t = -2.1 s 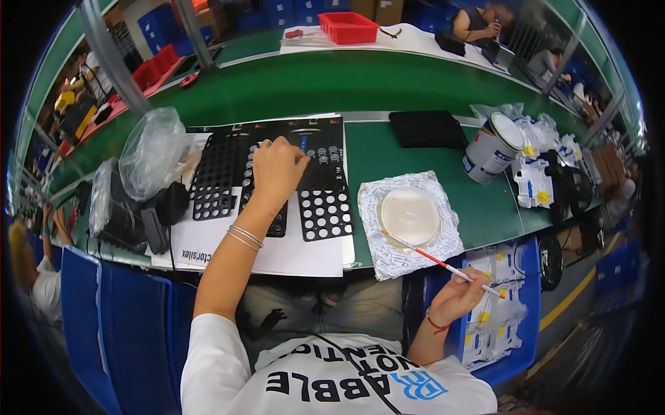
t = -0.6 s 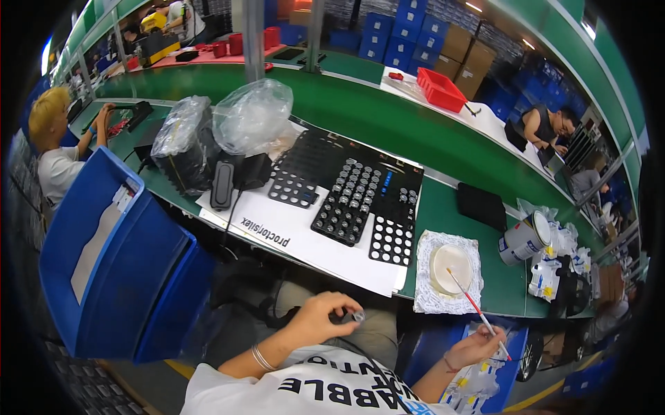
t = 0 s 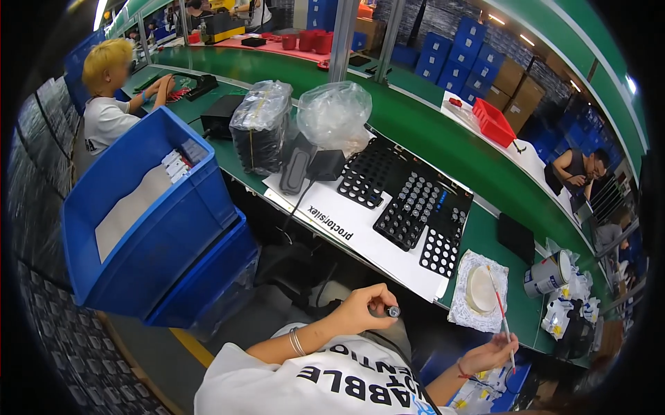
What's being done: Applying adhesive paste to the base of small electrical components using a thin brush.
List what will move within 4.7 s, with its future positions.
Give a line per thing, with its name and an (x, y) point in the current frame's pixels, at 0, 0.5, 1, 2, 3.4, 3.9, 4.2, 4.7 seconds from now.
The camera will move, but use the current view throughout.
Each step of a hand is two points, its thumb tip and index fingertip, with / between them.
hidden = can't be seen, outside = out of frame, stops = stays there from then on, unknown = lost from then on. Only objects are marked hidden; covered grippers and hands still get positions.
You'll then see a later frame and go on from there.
thin red and white brush: (505, 321) (508, 316) (508, 315) (498, 330) (463, 312) (452, 311) stops
small black round button component: (392, 310) (402, 301) (415, 306) (414, 305) (403, 259) (404, 265) stops
left hand: (392, 320)/(388, 309) (402, 311)/(405, 300) (411, 313)/(417, 302) (410, 311)/(415, 302) (403, 268)/(404, 256) (403, 273)/(403, 262) (404, 271)/(404, 263) (403, 265)/(409, 264)
right hand: (518, 345)/(513, 334) (519, 338)/(515, 329) (519, 338)/(514, 328) (508, 342)/(502, 338) (500, 336)/(491, 330) (491, 332)/(479, 327) stops

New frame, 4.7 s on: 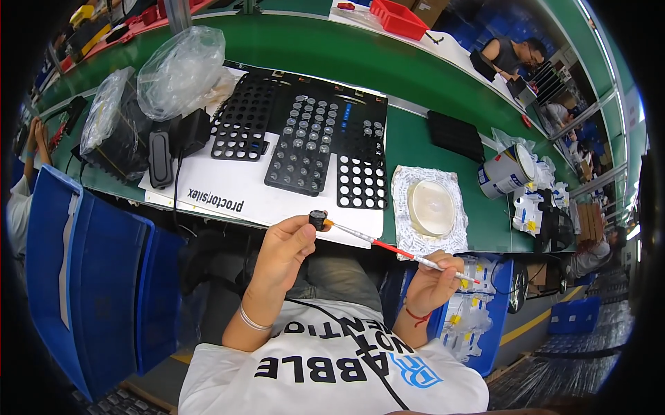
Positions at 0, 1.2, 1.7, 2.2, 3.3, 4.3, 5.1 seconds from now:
thin red and white brush: (403, 253) (426, 242) (428, 241) (430, 241) (440, 242) (471, 258) (448, 262)
small black round button component: (318, 220) (280, 143) (281, 141) hidden hidden hidden hidden
small black round button component: hidden hidden hidden hidden hidden (386, 158) (373, 220)
left hand: (309, 225)/(321, 217) (280, 149)/(274, 139) (283, 146)/(275, 136) (314, 175)/(269, 128) (333, 178)/(291, 133) (384, 166)/(383, 152) (370, 229)/(368, 213)
right hand: (456, 269)/(441, 265) (470, 268)/(458, 260) (471, 267)/(459, 260) (471, 266)/(460, 259) (476, 269)/(467, 261) (490, 274)/(482, 267) (497, 278)/(483, 275)

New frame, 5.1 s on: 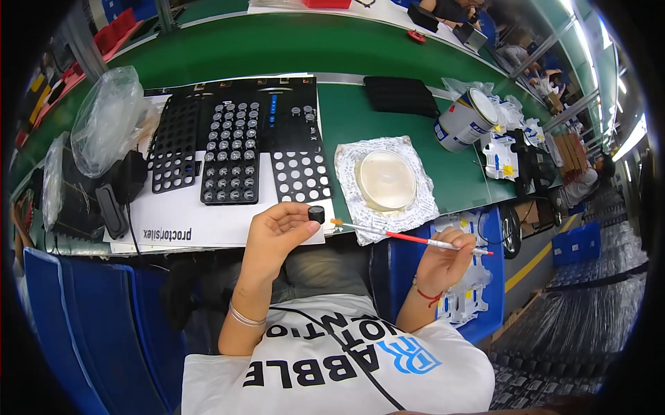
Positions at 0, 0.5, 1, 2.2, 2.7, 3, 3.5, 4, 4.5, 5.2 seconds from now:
thin red and white brush: (414, 239) (405, 240) (411, 230) (421, 226) (435, 227) (443, 228) (448, 234) (442, 231) (447, 226) (405, 245)
small black round button component: (316, 215) (313, 222) (296, 211) hidden hidden hidden hidden hidden hidden hidden
small black round button component: hidden hidden hidden hidden hidden (302, 114) (300, 234) (308, 242) (317, 232) (320, 234)
left hand: (315, 226)/(310, 209) (308, 233)/(309, 216) (296, 222)/(291, 205) (270, 150)/(260, 137) (290, 115)/(285, 107) (306, 122)/(297, 111) (297, 245)/(295, 227) (312, 253)/(305, 236) (317, 241)/(316, 232) (317, 242)/(317, 232)

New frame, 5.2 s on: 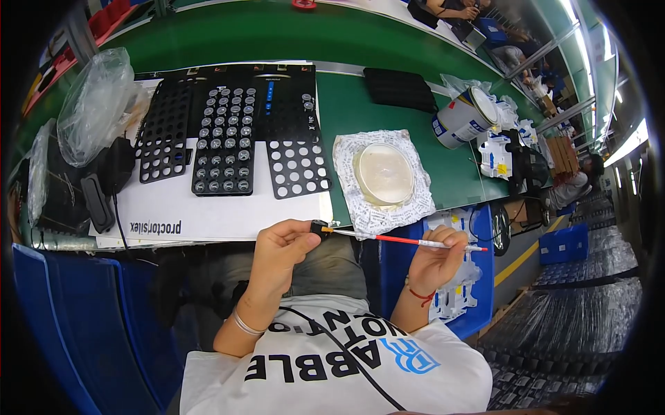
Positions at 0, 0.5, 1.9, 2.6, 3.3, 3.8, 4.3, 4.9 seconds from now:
thin red and white brush: (405, 241) (412, 238) (425, 228) (437, 215) (441, 219) (443, 222) (436, 224) (443, 222)
small black round button component: (319, 228) (318, 224) (228, 155) hidden hidden hidden hidden hidden
small black round button component: hidden hidden hidden hidden hidden (315, 149) (288, 236) (308, 232)
left hand: (315, 236)/(315, 226) (311, 231)/(319, 224) (230, 165)/(220, 155) (304, 118)/(290, 104) (313, 110)/(298, 103) (314, 161)/(310, 141) (291, 251)/(289, 227) (307, 243)/(303, 225)
right hand: (465, 242)/(448, 246) (469, 245)/(452, 247) (471, 245)/(458, 241) (470, 238)/(458, 229) unknown

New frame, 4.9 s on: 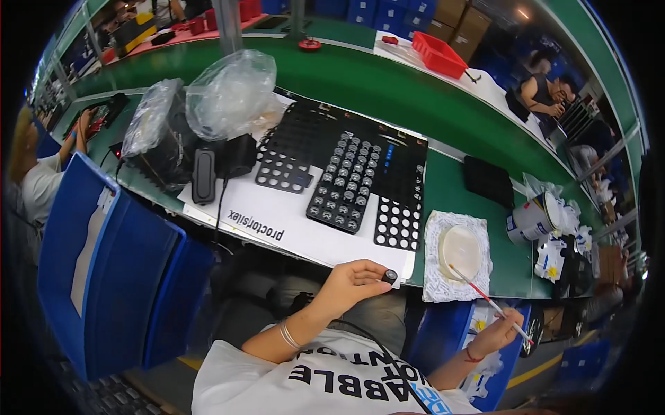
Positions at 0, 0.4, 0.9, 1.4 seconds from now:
thin red and white brush: (492, 303) (490, 297) (458, 297) (447, 306)
small black round button component: (390, 277) (388, 267) (378, 266) (382, 270)
left hand: (385, 286)/(387, 271) (382, 275)/(385, 264) (372, 271)/(374, 262) (378, 277)/(378, 266)
right hand: (515, 316)/(506, 314) (517, 318)/(508, 314) (498, 315)/(488, 312) (493, 321)/(481, 319)

